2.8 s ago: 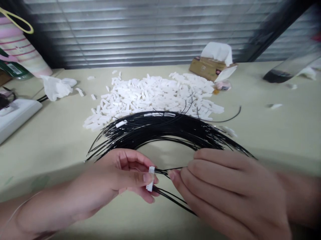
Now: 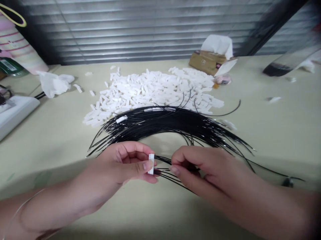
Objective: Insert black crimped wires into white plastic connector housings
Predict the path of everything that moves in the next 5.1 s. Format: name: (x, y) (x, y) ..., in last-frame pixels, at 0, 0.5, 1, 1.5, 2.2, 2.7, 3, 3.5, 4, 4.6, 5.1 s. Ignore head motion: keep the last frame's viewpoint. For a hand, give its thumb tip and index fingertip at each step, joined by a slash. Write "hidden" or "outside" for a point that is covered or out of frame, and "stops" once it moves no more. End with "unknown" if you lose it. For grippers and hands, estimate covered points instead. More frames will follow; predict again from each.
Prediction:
white connector housing with attached black wires: (151, 164) (150, 163) (149, 169) (148, 170) (145, 172) (141, 176) (144, 175) (149, 162) (146, 155) stops
black crimped wire: (221, 158) (245, 155) (169, 179) (167, 180) (156, 179) (160, 184) (159, 183) (171, 165) (169, 159) (167, 153) (162, 152)
left hand: (157, 164)/(155, 160) (156, 163)/(155, 155) (156, 169)/(158, 159) (157, 171)/(161, 160) (152, 174)/(160, 167) (148, 174)/(158, 165) (154, 177)/(156, 166) (155, 160)/(155, 152) (155, 156)/(148, 150) (153, 159)/(148, 153) (150, 157)/(148, 152)
right hand: (174, 164)/(177, 180) (189, 174)/(180, 188) (189, 199)/(175, 192) (182, 203)/(171, 195) (172, 205)/(163, 194) (179, 210)/(167, 203) (179, 206)/(164, 201) (185, 163)/(184, 173) unknown

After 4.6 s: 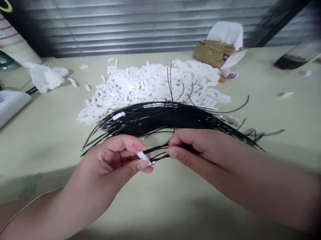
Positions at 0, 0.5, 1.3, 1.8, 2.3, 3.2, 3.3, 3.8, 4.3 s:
black crimped wire: (167, 154) (162, 153) (161, 153) (158, 152) (155, 153) (155, 154) (155, 154) (159, 152) (157, 153)
left hand: (152, 161)/(146, 155) (148, 159)/(145, 153) (148, 154)/(145, 148) (148, 153)/(144, 147) (148, 153)/(144, 146) (147, 154)/(144, 148) (147, 154)/(144, 148) (148, 154)/(143, 149) (147, 156)/(144, 151)
right hand: (171, 146)/(183, 165) (166, 146)/(173, 159) (167, 145)/(169, 157) (162, 145)/(168, 157) (162, 148)/(169, 162) (160, 148)/(169, 162) (159, 149)/(169, 164) (164, 147)/(176, 164) (162, 149)/(181, 166)

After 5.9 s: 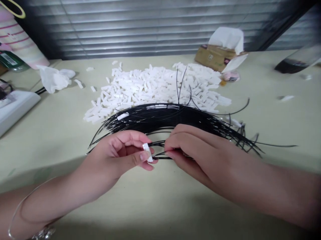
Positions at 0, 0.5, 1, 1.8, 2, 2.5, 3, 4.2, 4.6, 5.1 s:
right hand: (171, 151)/(170, 160) (176, 154)/(171, 161) (171, 152)/(182, 171) (167, 149)/(182, 169) (169, 150)/(185, 169) (165, 151)/(182, 170) (165, 152)/(184, 169) (173, 143)/(175, 158) (169, 144)/(175, 160) (170, 148)/(171, 164)

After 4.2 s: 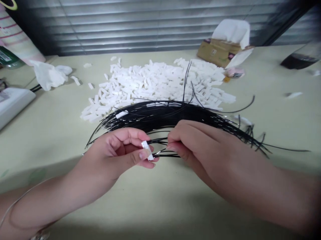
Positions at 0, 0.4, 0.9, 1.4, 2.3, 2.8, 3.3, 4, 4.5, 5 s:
white connector housing with attached black wires: (147, 151) (147, 150) (149, 152) (147, 150) (148, 152) (146, 150) (147, 151) (149, 153) (154, 169) (156, 170)
black crimped wire: (167, 149) (164, 152) (160, 156) (167, 148) (169, 154) (170, 151) (173, 150) (169, 152) hidden hidden
left hand: (154, 151)/(152, 142) (151, 150)/(151, 141) (154, 153)/(152, 142) (152, 150)/(150, 143) (155, 151)/(157, 150) (155, 149)/(155, 153) (154, 151)/(154, 154) (157, 153)/(155, 157) (165, 176)/(162, 172) (164, 180)/(161, 173)
right hand: (175, 143)/(177, 159) (171, 144)/(177, 161) (172, 148)/(173, 165) (174, 150)/(171, 157) (179, 148)/(177, 158) (177, 152)/(174, 157) (178, 146)/(181, 156) (173, 139)/(178, 151) (144, 123)/(147, 131) (131, 122)/(134, 124)

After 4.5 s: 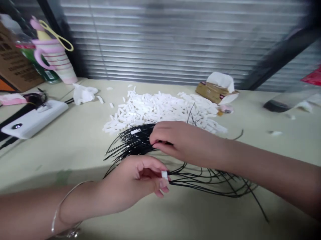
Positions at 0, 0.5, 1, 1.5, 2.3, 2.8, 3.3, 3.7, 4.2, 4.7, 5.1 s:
white connector housing with attached black wires: (165, 178) (165, 180) (165, 181) (159, 166) (158, 161) stops
black crimped wire: hidden hidden (142, 141) (171, 137) (148, 140) (147, 140) stops
left hand: (173, 185)/(170, 181) (172, 188)/(169, 183) (170, 186)/(168, 183) (165, 166)/(161, 166) (166, 161)/(165, 159) (166, 160)/(163, 157) (164, 161)/(162, 158) (164, 160)/(161, 159) (165, 162)/(161, 157) (163, 162)/(162, 157) (167, 167)/(159, 158)
right hand: (158, 141)/(158, 148) (144, 138)/(145, 141) (147, 139)/(150, 146) (177, 137)/(175, 137) (201, 160)/(202, 165) unknown

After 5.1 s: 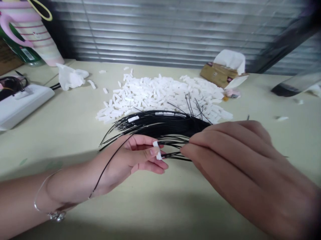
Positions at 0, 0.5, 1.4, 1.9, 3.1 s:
left hand: (169, 157)/(160, 147) (162, 151)/(159, 148) (161, 151)/(164, 149) (170, 149)/(166, 145) unknown
right hand: (205, 161)/(199, 178) (186, 153)/(183, 160) (178, 156)/(177, 166) (178, 153)/(170, 152) unknown

